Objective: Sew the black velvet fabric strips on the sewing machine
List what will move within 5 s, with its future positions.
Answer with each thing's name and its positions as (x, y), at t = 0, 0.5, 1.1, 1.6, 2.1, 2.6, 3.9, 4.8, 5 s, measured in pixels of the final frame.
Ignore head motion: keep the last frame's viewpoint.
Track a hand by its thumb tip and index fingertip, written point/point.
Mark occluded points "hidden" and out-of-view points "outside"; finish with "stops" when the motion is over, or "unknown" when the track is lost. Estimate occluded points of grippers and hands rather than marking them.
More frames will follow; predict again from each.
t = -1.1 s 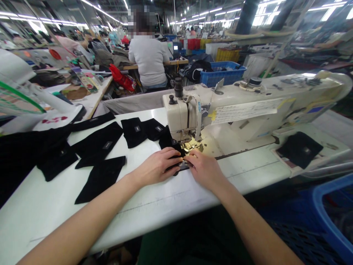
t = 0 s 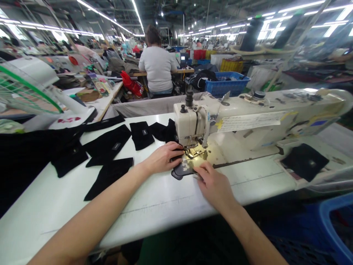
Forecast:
black velvet piece with label: (173, 134) (167, 134) (145, 197) (139, 193) (151, 184) (138, 208) (144, 206) (110, 207) (64, 236)
black velvet piece: (109, 175) (109, 175) (109, 175) (109, 175) (109, 175) (81, 216) outside outside hidden
pink thread snips: (201, 169) (219, 169) (228, 180) stops
left hand: (182, 159)/(187, 155) (178, 158)/(184, 151) (139, 235)/(150, 226) (107, 237)/(118, 227) (128, 215)/(136, 200) (98, 173)/(109, 169) (140, 193)/(141, 170) (95, 224)/(93, 208) (84, 246)/(84, 206)
right hand: (201, 176)/(194, 169) (214, 167)/(216, 161) (149, 171)/(146, 161) (148, 153)/(156, 162) (161, 164)/(161, 164) (145, 177)/(147, 174) (157, 171)/(161, 172) (119, 175)/(116, 173) (40, 230)/(31, 231)

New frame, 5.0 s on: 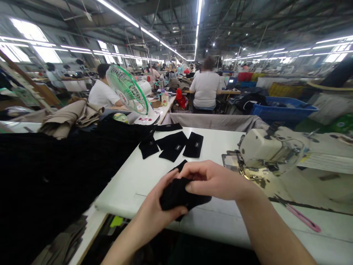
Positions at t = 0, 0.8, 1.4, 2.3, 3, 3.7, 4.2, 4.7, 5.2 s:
black velvet piece with label: (182, 194) (175, 193) (192, 148) (172, 151) (168, 139) (175, 154) (180, 124) (179, 132) (176, 140)
black velvet piece with label: (149, 147) (149, 147) (149, 147) (149, 147) (147, 153) (149, 166) (145, 163) stops
left hand: (183, 208)/(177, 181) (162, 192)/(158, 192) (191, 152)/(189, 149) (166, 155)/(165, 152) (159, 142)/(159, 141) (164, 155)/(168, 150) (171, 122)/(174, 121) (177, 122)/(176, 121) (170, 140)/(166, 137)
right hand: (189, 183)/(181, 182) (190, 176)/(189, 170) (191, 136)/(193, 134) (175, 136)/(176, 134) (176, 136)/(179, 134) (186, 144)/(185, 142) (190, 115)/(191, 116) (188, 124)/(191, 123) unknown

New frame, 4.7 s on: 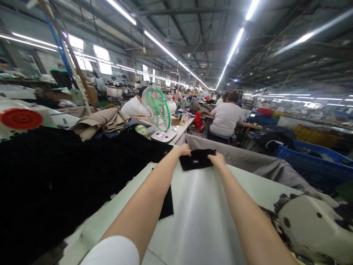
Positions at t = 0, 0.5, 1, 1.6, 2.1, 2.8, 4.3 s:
black velvet piece with label: (197, 160) (194, 170) (161, 203) (164, 160) (177, 231) (181, 260) outside
left hand: (198, 148)/(196, 147) (188, 169)/(183, 163) (150, 217)/(147, 211) (157, 163)/(156, 160) (165, 234)/(164, 210) outside/(170, 253) outside/(177, 247)

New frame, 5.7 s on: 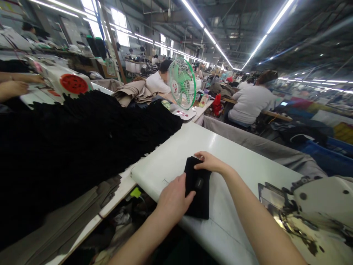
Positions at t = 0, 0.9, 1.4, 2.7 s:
black velvet piece with label: (198, 187) (217, 203) (236, 208) (242, 233)
left hand: (192, 191)/(188, 176) (209, 199)/(215, 187) (216, 209)/(226, 190) (214, 229)/(228, 208)
right hand: (195, 167)/(193, 159) (240, 197)/(239, 199) (270, 228)/(269, 234) (277, 262)/(279, 252)

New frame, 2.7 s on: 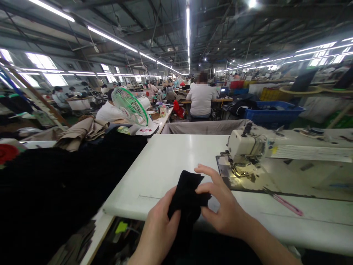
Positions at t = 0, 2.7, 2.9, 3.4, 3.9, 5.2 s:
left hand: (175, 209)/(182, 189) (179, 134)/(178, 138) (171, 124)/(173, 130) (180, 136)/(178, 140) (182, 142)/(182, 144) (184, 141)/(182, 143)
right hand: (209, 202)/(200, 195) (191, 131)/(190, 132) (196, 124)/(195, 126) unknown

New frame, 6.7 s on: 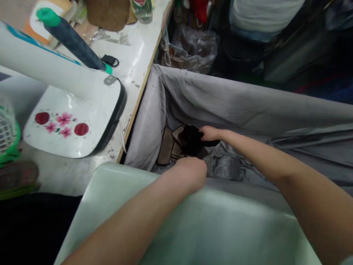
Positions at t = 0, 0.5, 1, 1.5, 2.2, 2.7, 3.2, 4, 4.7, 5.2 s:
right hand: (196, 126)/(198, 123) outside outside outside unknown

